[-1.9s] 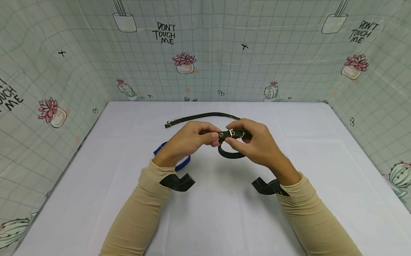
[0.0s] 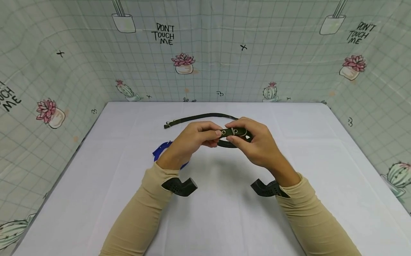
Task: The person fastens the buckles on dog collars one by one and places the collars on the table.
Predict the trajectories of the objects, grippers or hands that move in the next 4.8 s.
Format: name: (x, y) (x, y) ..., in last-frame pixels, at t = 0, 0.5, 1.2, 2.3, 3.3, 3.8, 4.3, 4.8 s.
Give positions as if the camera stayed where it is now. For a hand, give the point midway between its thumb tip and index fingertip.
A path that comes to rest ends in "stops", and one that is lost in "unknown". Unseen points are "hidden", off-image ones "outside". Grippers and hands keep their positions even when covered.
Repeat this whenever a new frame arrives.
dark green dog collar: (231, 137) (228, 138) (226, 139) (225, 142) (222, 139) (222, 142) (222, 141) (220, 139)
left hand: (224, 134) (224, 132) (224, 136) (223, 129) (224, 125) (230, 130) (228, 128) (227, 127)
right hand: (228, 134) (226, 134) (227, 135) (230, 131) (237, 123) (240, 121) (245, 119) (242, 122)

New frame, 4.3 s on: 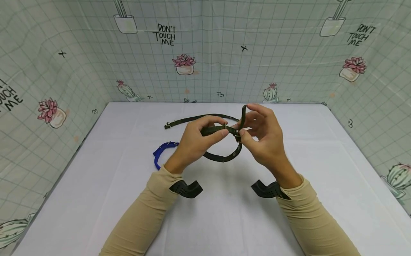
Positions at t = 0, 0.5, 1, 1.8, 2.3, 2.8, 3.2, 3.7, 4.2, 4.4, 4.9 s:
left hand: (228, 128) (227, 128) (229, 130) (232, 132) (230, 132) (227, 129) (229, 130) (226, 126) (218, 121) (216, 121) (208, 118)
right hand: (246, 119) (242, 122) (242, 130) (243, 131) (239, 132) (239, 125) (235, 127) (236, 127) (230, 130) (228, 130) (233, 127)

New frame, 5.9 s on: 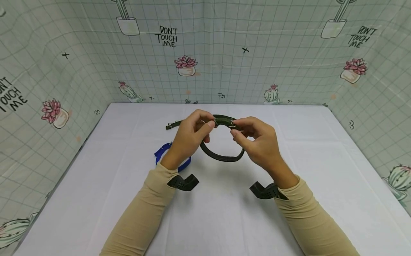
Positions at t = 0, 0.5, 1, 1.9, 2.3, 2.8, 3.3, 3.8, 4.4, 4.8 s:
dark green dog collar: (222, 139) (224, 143) (217, 142) (213, 155) (212, 157) stops
left hand: (216, 123) (215, 128) (203, 134) (201, 152) (199, 154) (202, 156) (202, 153) (182, 135) (172, 129) (171, 129)
right hand: (234, 129) (234, 125) (234, 137) (226, 148) (226, 149) (227, 152) (227, 152) (241, 139) (266, 132) (264, 133)

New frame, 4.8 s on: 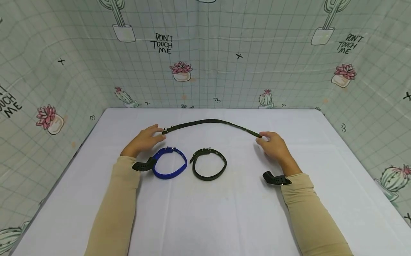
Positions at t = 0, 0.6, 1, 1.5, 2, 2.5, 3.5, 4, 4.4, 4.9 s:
dark green dog collar: (213, 121) (212, 120) (212, 121) (212, 121) (216, 129) (219, 136) (228, 166) (225, 171) (225, 172) (223, 178)
left hand: (167, 134) (170, 136) (169, 133) (170, 128) (170, 122) (171, 117) (195, 122) (198, 123) (192, 121) (195, 123)
right hand: (259, 136) (256, 140) (254, 142) (259, 139) (266, 128) (271, 126) (257, 124) (245, 128) (244, 124) (230, 134)

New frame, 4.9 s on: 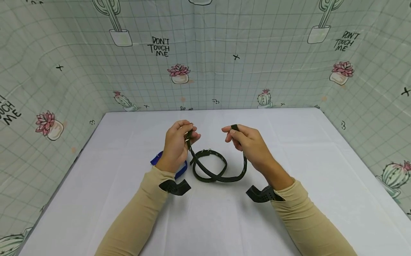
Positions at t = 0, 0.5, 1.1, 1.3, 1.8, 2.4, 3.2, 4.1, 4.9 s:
dark green dog collar: (223, 178) (227, 175) (228, 154) (228, 154) (226, 159) (228, 159) (229, 154) (229, 149) (231, 146)
left hand: (193, 125) (205, 123) (220, 130) (222, 133) (223, 137) (221, 134) (217, 130) (200, 117) (198, 116)

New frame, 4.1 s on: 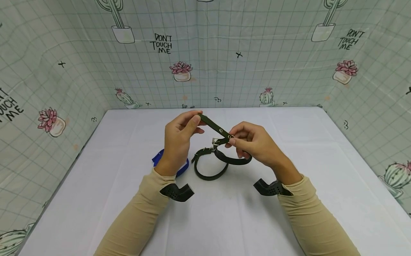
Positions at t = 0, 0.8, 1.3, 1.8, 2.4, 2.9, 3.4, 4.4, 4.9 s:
left hand: (203, 115) (200, 114) (220, 129) (222, 132) (229, 139) (232, 141) (233, 142) (225, 135) (217, 133)
right hand: (231, 139) (236, 132) (246, 126) (233, 130) (231, 132) (238, 132) (241, 130) (237, 127) (243, 126)

